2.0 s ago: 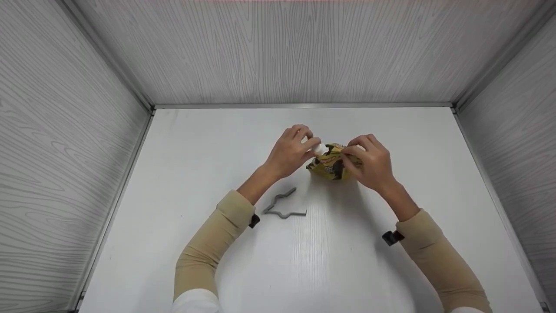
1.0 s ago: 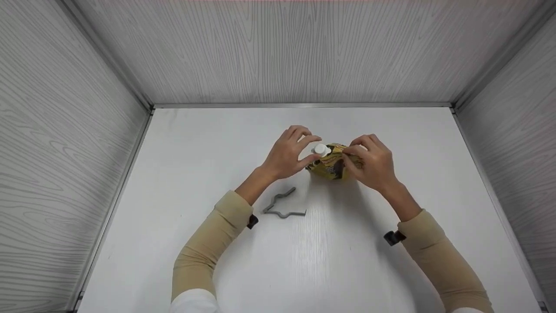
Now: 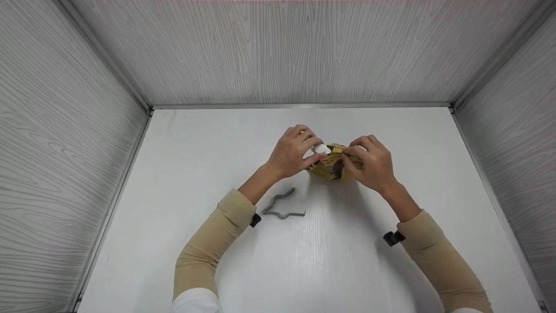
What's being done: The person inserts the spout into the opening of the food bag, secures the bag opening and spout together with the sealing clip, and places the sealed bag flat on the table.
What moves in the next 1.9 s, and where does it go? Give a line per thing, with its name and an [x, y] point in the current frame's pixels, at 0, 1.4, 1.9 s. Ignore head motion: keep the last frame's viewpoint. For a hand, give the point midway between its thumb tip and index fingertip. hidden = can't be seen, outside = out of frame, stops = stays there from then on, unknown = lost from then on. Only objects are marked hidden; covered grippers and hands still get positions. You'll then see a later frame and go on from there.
left hand: [320, 146] [315, 149] [304, 156]

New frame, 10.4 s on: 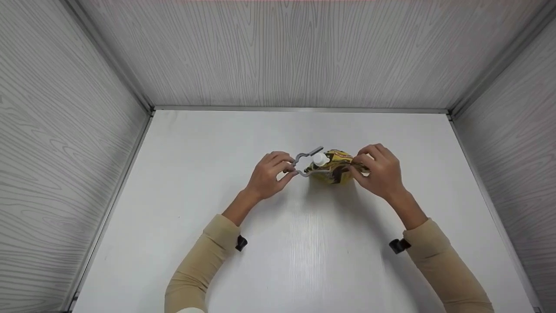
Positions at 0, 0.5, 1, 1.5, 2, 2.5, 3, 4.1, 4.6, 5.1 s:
gray sealing clip: [305, 164] [310, 163] [314, 162] [317, 161] [321, 161] stops
left hand: [292, 166] [296, 163] [300, 162] [303, 161] stops
right hand: [349, 158] [348, 158] [349, 159] [349, 159] [348, 159] [343, 161] [339, 159] stops

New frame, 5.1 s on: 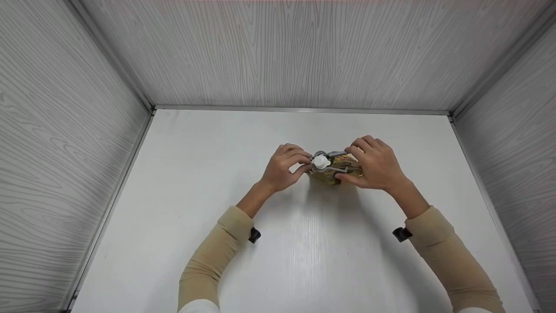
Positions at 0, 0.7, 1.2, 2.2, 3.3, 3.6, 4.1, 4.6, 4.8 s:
left hand: [307, 159] [308, 158] [310, 159] [320, 160] stops

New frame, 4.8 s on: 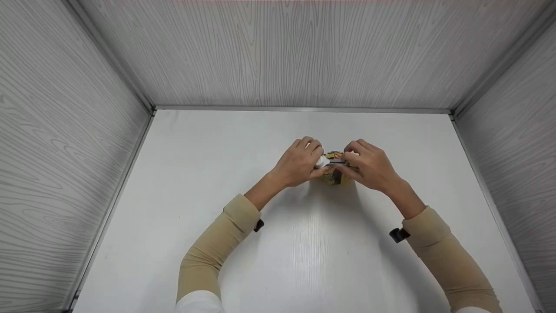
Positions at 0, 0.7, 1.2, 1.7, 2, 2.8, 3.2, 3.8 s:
white capped spout: [322, 162] [323, 161] [322, 162] [323, 162] [322, 162] [316, 161] [312, 161] [305, 161]
gray sealing clip: [328, 163] [329, 163] [328, 162] [329, 163] [329, 163] [325, 161] [321, 162] [315, 161]
left hand: [320, 156] [321, 156] [320, 156] [321, 157] [321, 156] [316, 156] [312, 156] [306, 156]
right hand: [337, 161] [336, 162] [335, 162] [336, 162] [337, 160] [340, 160] [345, 161] [350, 163]

